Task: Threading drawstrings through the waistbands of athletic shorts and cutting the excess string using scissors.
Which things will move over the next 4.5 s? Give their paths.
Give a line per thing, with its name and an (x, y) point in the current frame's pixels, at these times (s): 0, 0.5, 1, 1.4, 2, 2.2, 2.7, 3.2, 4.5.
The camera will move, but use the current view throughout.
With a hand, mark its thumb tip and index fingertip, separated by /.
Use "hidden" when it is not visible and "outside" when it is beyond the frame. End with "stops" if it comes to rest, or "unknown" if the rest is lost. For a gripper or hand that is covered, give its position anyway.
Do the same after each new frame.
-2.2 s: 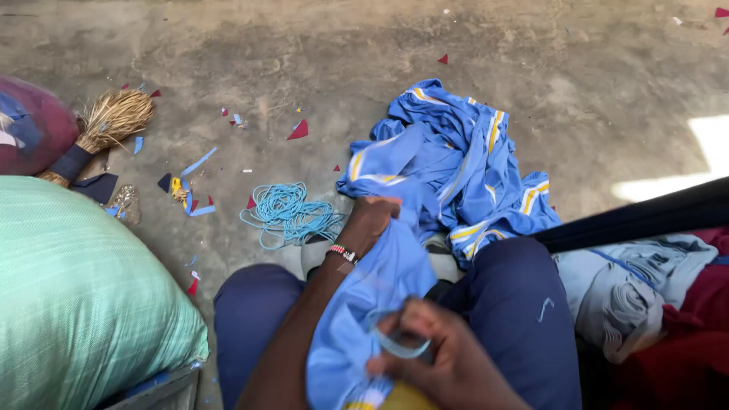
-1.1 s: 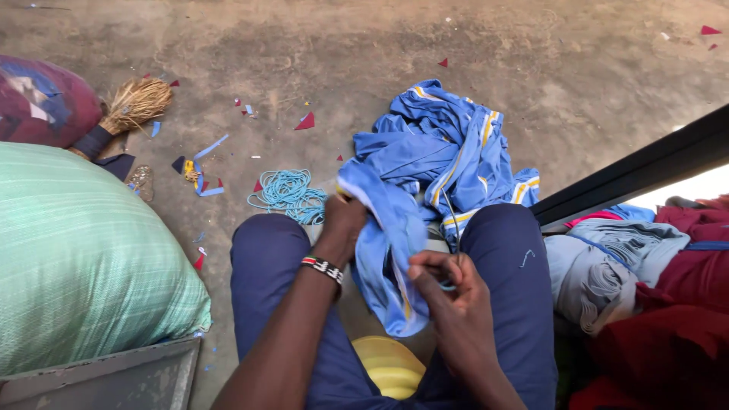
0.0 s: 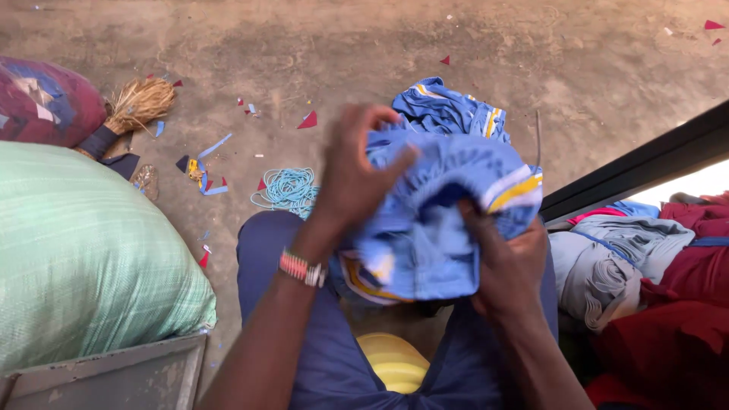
blue athletic shorts with yellow and white stripes: (439, 216) (445, 266) (408, 250) (432, 273) (413, 303) (415, 275) (397, 300) (404, 317) (413, 316)
long metal threading needle: (539, 142) (540, 161) (542, 182) (524, 203) (528, 170) (529, 160) (442, 252) (430, 281) hidden
light blue drawstring: (483, 257) (481, 256) (479, 255) (470, 245) (470, 273) (470, 282) (470, 305) (466, 314) hidden
left hand: (413, 147)/(397, 119) (390, 247)/(385, 254) (465, 239)/(469, 214) (457, 234)/(458, 234) (347, 284)/(384, 251) (326, 270)/(348, 240) (394, 289)/(419, 261) (401, 309)/(431, 278) (389, 300)/(412, 278)
right hand: (460, 201)/(483, 203) (521, 210)/(466, 199) (527, 223)/(493, 241) (509, 241)/(493, 276) (453, 248)/(499, 254) (484, 213)/(534, 229) (478, 253)/(528, 285) (460, 286)/(518, 303) (402, 288)/(400, 268)

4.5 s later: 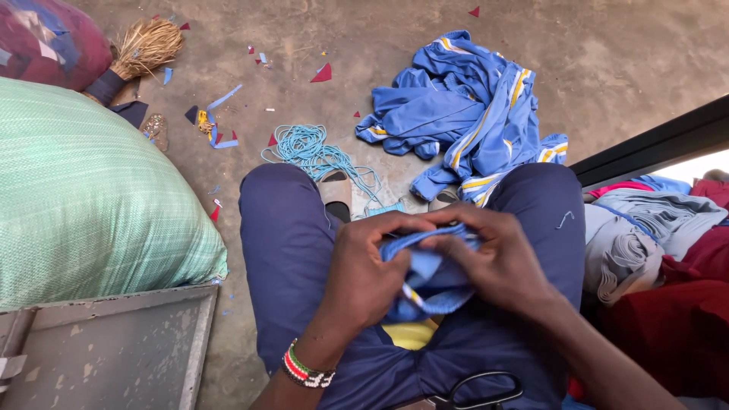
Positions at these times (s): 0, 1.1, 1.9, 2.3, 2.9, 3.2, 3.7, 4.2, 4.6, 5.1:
blue athletic shorts with yellow and white stripes: (431, 271) (431, 270) (465, 254) (445, 242) (437, 257) (453, 260) (450, 275) (476, 248) (473, 251) (419, 256)
light blue drawstring: hidden hidden hidden hidden (512, 302) (509, 305) (503, 310) (495, 304) hidden hidden
left hand: (406, 254)/(433, 233) (431, 222)/(436, 236) (446, 239)/(433, 225) (370, 231)/(386, 206) (376, 239)/(400, 221) (426, 245)/(435, 237) (440, 238)/(384, 268) (455, 215)/(448, 255) (400, 305)/(435, 339) (353, 239)/(327, 210)
right hand: (422, 242)/(420, 222) (452, 220)/(444, 237) (471, 222)/(493, 223) (473, 202)/(477, 194) (448, 220)/(458, 210) (480, 209)/(485, 214) (516, 204)/(468, 238) (526, 203)/(558, 210) (566, 192)/(578, 182) (488, 194)/(497, 154)

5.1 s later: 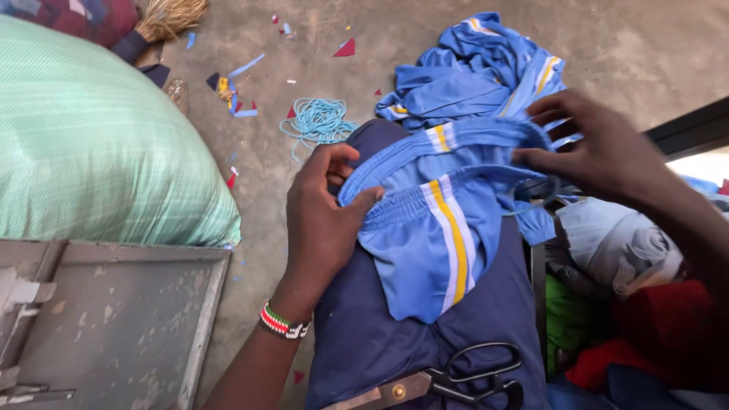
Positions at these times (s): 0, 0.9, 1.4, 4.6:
blue athletic shorts with yellow and white stripes: (444, 216) (428, 229) (413, 248) (411, 232)
large tailor scissors with black handles: (416, 387) (411, 389) (445, 173) hidden
left hand: (381, 192)/(358, 160) (377, 252)/(377, 228) (358, 251)/(337, 290) (329, 215)/(339, 219)
right hand: (519, 160)/(530, 122) (510, 380)/(483, 360) (488, 244)/(523, 193) unknown

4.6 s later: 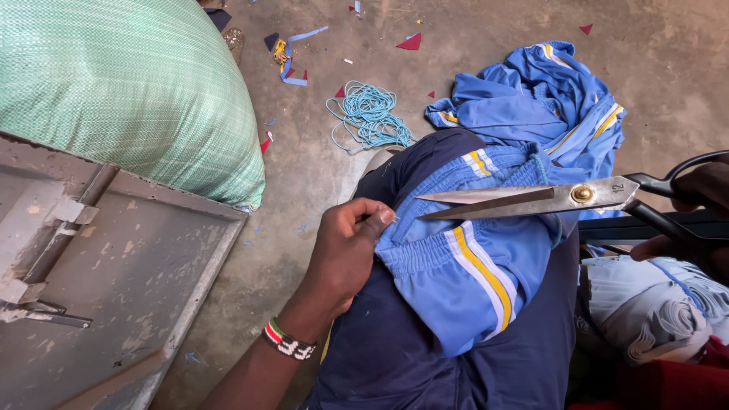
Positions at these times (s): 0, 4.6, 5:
large tailor scissors with black handles: hidden (547, 224) (466, 394)
left hand: (388, 210)/(396, 217) (304, 185)/(311, 222) (420, 234)/(415, 222)

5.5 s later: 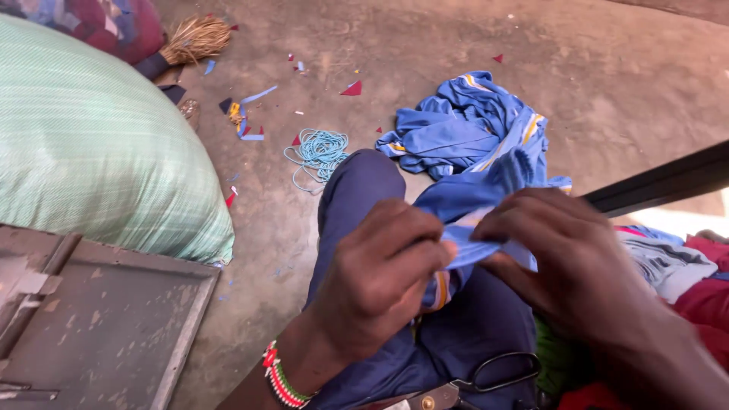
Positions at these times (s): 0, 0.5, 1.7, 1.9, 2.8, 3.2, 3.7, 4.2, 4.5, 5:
blue athletic shorts with yellow and white stripes: (478, 222) (431, 234) (440, 236) (449, 216) (447, 260) (454, 236) (394, 244) (409, 252) (409, 251) (401, 253)
light blue drawstring: hidden hidden hidden (454, 231) (475, 294) (485, 235) (433, 229) stops
large tailor scissors with black handles: (439, 399) (439, 399) (439, 399) (439, 399) (439, 399) (439, 399) (439, 399) (440, 403) (448, 401) (561, 259)
left hand: (441, 253)/(449, 256) (406, 191)/(406, 191) (422, 189)/(418, 181) (389, 218)/(400, 197) (437, 215)/(413, 240) (381, 211)/(399, 228) (338, 223)/(342, 203) (389, 221)/(384, 230) (382, 229)/(405, 207) (408, 208)/(410, 212)
right hand: (476, 261)/(479, 241) (466, 197)/(475, 206) (417, 196)/(419, 178) (480, 158)/(503, 162) (498, 211)/(493, 227) (572, 138)/(588, 176) (499, 314)/(502, 326) outside/(489, 384) outside/(494, 388) (599, 337)/(618, 280)

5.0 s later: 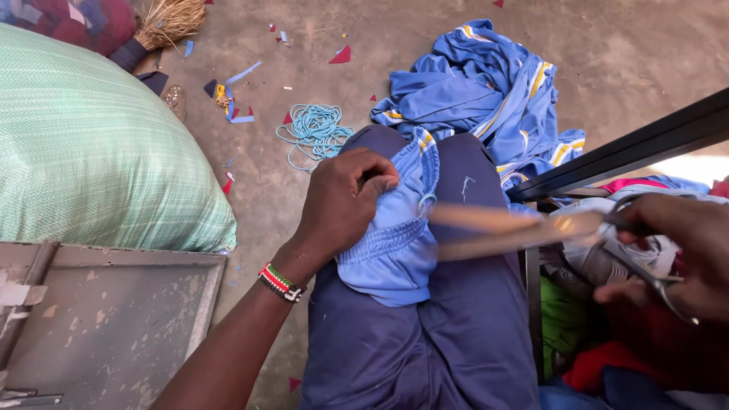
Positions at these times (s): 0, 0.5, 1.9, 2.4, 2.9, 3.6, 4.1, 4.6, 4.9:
large tailor scissors with black handles: (560, 225) (549, 187) (537, 184) (524, 182) (537, 186) (512, 176) (511, 180) (542, 184) (535, 179)
left hand: (391, 181)/(394, 184) (381, 189)/(398, 161) (391, 175)/(394, 182) (388, 173)/(390, 181) (394, 179)/(393, 184) (386, 175)/(391, 182) (382, 172)/(385, 178) (389, 189)/(378, 167) (371, 183)/(382, 189)
right hand: (609, 302)/(631, 240) (579, 263)/(614, 237) (583, 250)/(596, 206) (574, 246)/(581, 226) (605, 248)/(596, 213) (554, 242)/(576, 226) (545, 258)/(581, 221) (611, 251)/(608, 217) (573, 247)/(598, 223)

